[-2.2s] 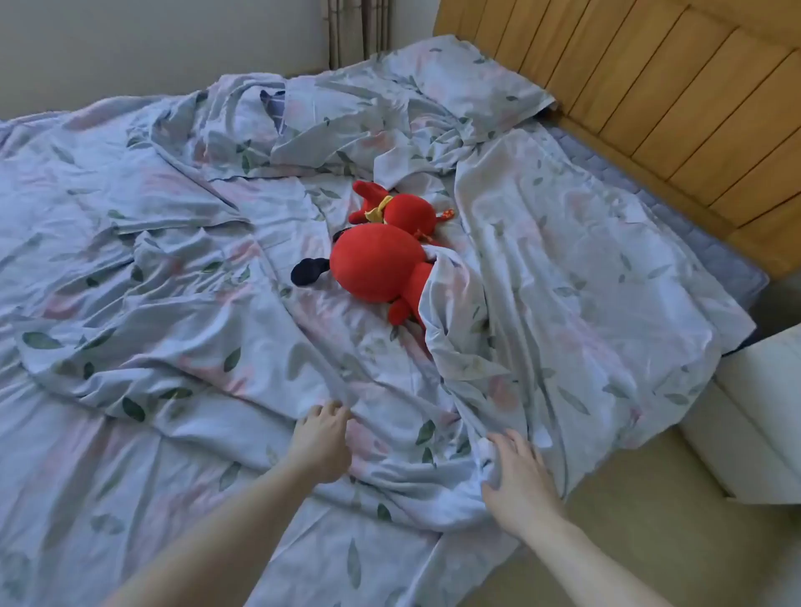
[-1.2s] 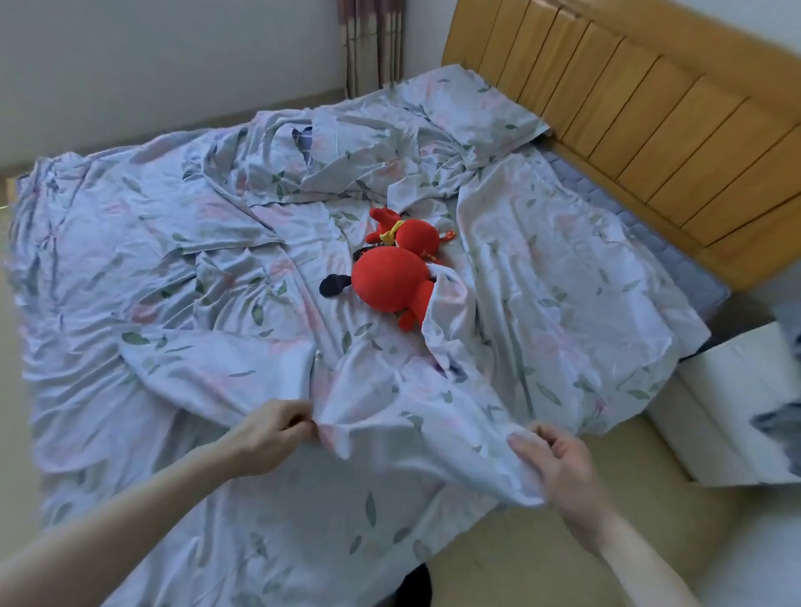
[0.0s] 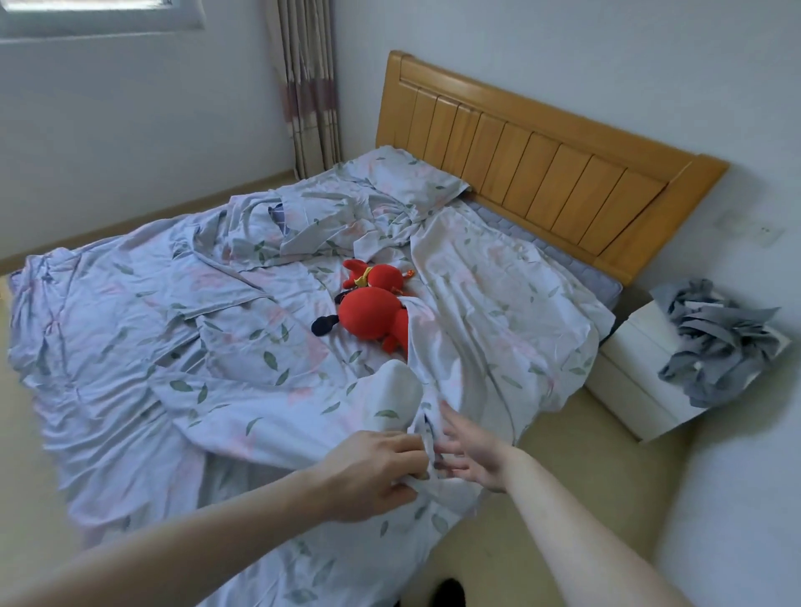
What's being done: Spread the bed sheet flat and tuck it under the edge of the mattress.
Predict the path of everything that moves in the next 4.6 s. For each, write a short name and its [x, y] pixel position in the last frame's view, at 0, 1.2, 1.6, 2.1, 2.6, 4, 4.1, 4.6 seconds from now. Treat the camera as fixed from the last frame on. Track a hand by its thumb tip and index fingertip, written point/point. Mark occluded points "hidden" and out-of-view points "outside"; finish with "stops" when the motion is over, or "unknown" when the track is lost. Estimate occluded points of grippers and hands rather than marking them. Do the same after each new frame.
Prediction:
light blue floral bed sheet: [313, 375] [236, 454] [135, 480] [49, 579] outside outside outside outside
left hand: [408, 483]/[407, 478] outside outside/[216, 536] outside outside outside outside outside
right hand: [436, 403]/[427, 430] [305, 529]/[326, 551] outside outside outside outside outside outside

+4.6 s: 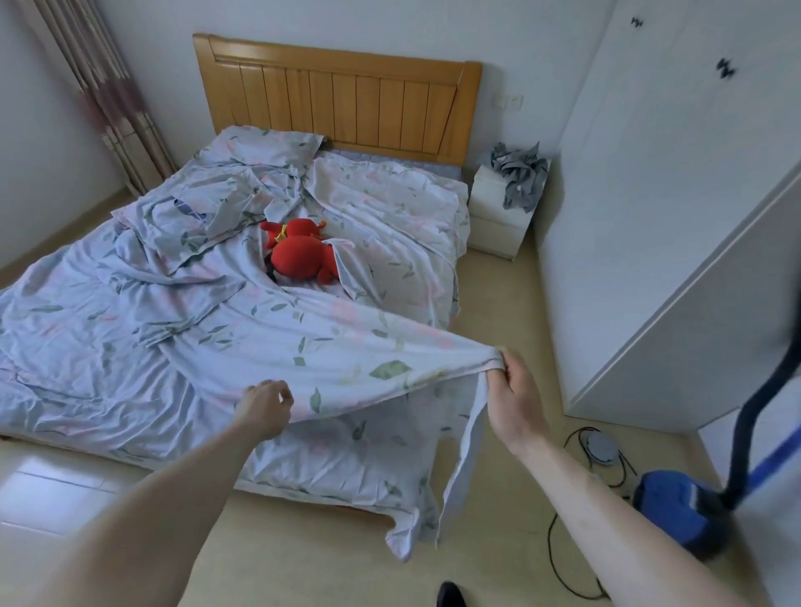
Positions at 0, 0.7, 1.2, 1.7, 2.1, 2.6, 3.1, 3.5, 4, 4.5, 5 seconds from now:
light blue floral bed sheet: [294, 325] [330, 285] [305, 252] [316, 323] [299, 317] [309, 370] [326, 383] [325, 379] [318, 408] [319, 396] [334, 394]
left hand: [285, 398]/[286, 400] [220, 241]/[225, 255] [148, 265]/[143, 276] [192, 417]/[179, 434] [186, 332]/[202, 331] [224, 490]/[216, 491] [234, 479]/[227, 480] [223, 498]/[218, 502] [240, 546]/[240, 550] [276, 558]/[271, 572] [306, 573]/[298, 582]
right hand: [493, 357]/[475, 365] [525, 308]/[516, 316] [505, 266]/[505, 283] [462, 388]/[497, 403] [488, 384]/[519, 406] [506, 536]/[532, 536] [504, 538]/[540, 548] [476, 528]/[485, 541] outside [446, 602]/[450, 582] [425, 501]/[434, 502]

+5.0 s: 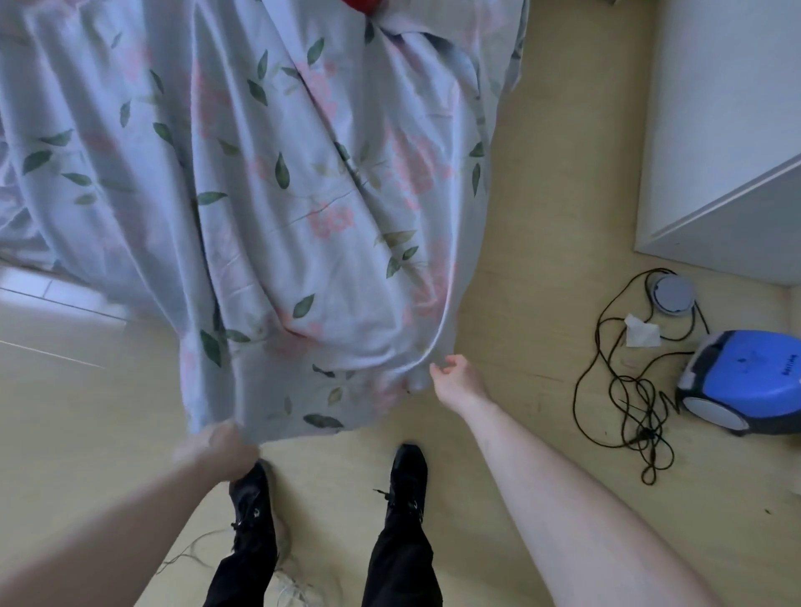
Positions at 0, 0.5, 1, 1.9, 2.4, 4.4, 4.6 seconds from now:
light blue floral bed sheet: [282, 188] [305, 178] [290, 167] [182, 117] [160, 99] outside outside
left hand: [248, 447]/[238, 456] [407, 304]/[387, 313] [334, 342]/[332, 335] [116, 267]/[103, 276] [24, 285]/[22, 284] outside outside/[3, 85]
right hand: [431, 363]/[445, 362] [439, 348]/[440, 361] [456, 387]/[458, 397] [229, 317]/[235, 310] [208, 321]/[220, 309] outside outside

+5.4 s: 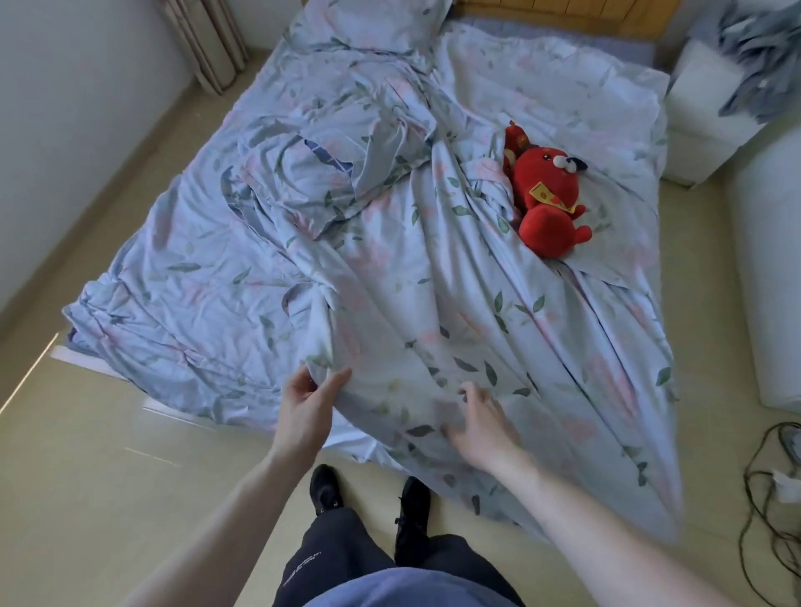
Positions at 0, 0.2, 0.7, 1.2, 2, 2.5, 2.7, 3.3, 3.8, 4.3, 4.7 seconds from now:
light blue floral bed sheet: [451, 300] [439, 309] [429, 310] [423, 305] [320, 299] [240, 295] [239, 298] [154, 335] [128, 313] [185, 287] [183, 268]
left hand: [345, 368]/[349, 366] [352, 385]/[364, 406] [279, 333]/[249, 321] [212, 293]/[211, 284] [173, 392]/[144, 357] [78, 328]/[137, 350] [117, 341]/[139, 345] outside/[3, 330] [18, 379]/[65, 420] [60, 339]/[131, 372] outside
right hand: [441, 424]/[456, 403] [342, 423]/[349, 393] [366, 402]/[387, 415] [409, 417]/[412, 425] [214, 368]/[220, 382] [157, 381]/[165, 391] [155, 388]/[160, 401] outside/[57, 326] outside outside outside

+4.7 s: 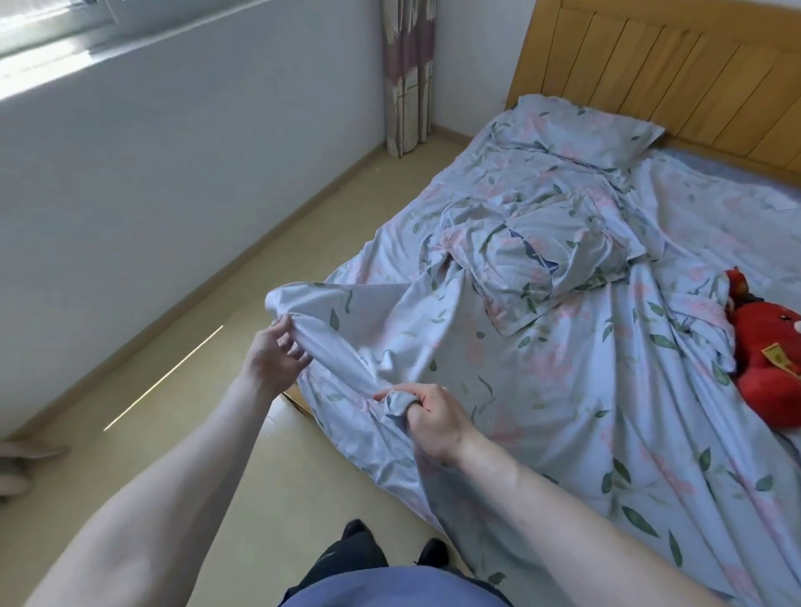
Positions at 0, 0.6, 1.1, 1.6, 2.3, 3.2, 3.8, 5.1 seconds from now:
light blue floral bed sheet: [569, 394] [472, 355] [404, 349] [384, 354] [353, 369] [414, 363] [396, 358] [376, 346]
left hand: [298, 319]/[299, 315] [218, 283]/[237, 292] [195, 276]/[192, 274] [169, 316]/[162, 319] [186, 373]/[173, 379] [281, 366]/[278, 365] [276, 363]/[271, 358] [254, 364]/[252, 357]
right hand: [397, 400]/[378, 406] [287, 372]/[320, 395] [245, 382]/[275, 409] [250, 424]/[251, 429] [244, 452]/[246, 454] [355, 427]/[353, 435] [350, 426]/[344, 445] [307, 412]/[321, 403]

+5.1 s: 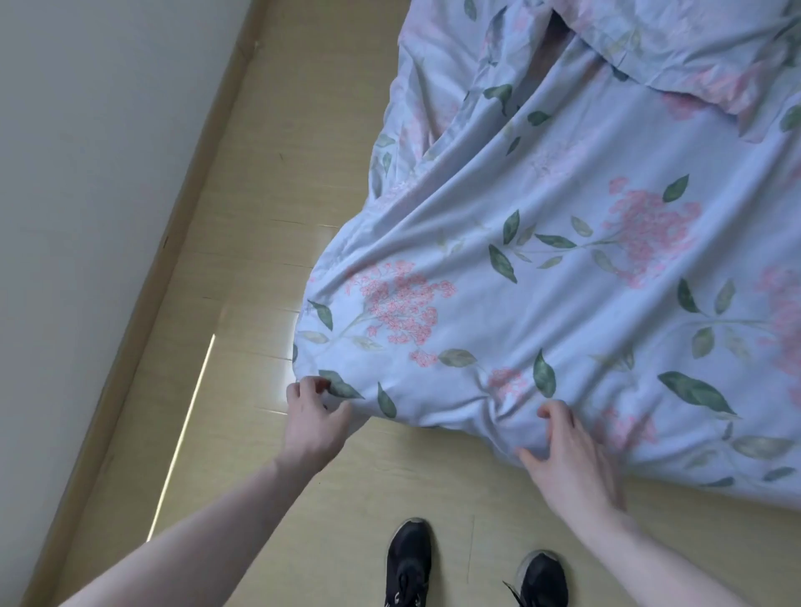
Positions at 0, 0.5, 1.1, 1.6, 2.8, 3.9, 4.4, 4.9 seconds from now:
light blue floral bed sheet: [601, 257] [639, 272] [749, 283] [769, 274] outside outside outside outside
left hand: [347, 404]/[331, 389] [299, 391]/[304, 395] [490, 418]/[477, 395] [489, 427]/[475, 436] outside outside outside outside
right hand: [516, 447]/[540, 420] [550, 450]/[565, 443] [689, 456]/[703, 490] [735, 468]/[725, 497] outside outside outside outside

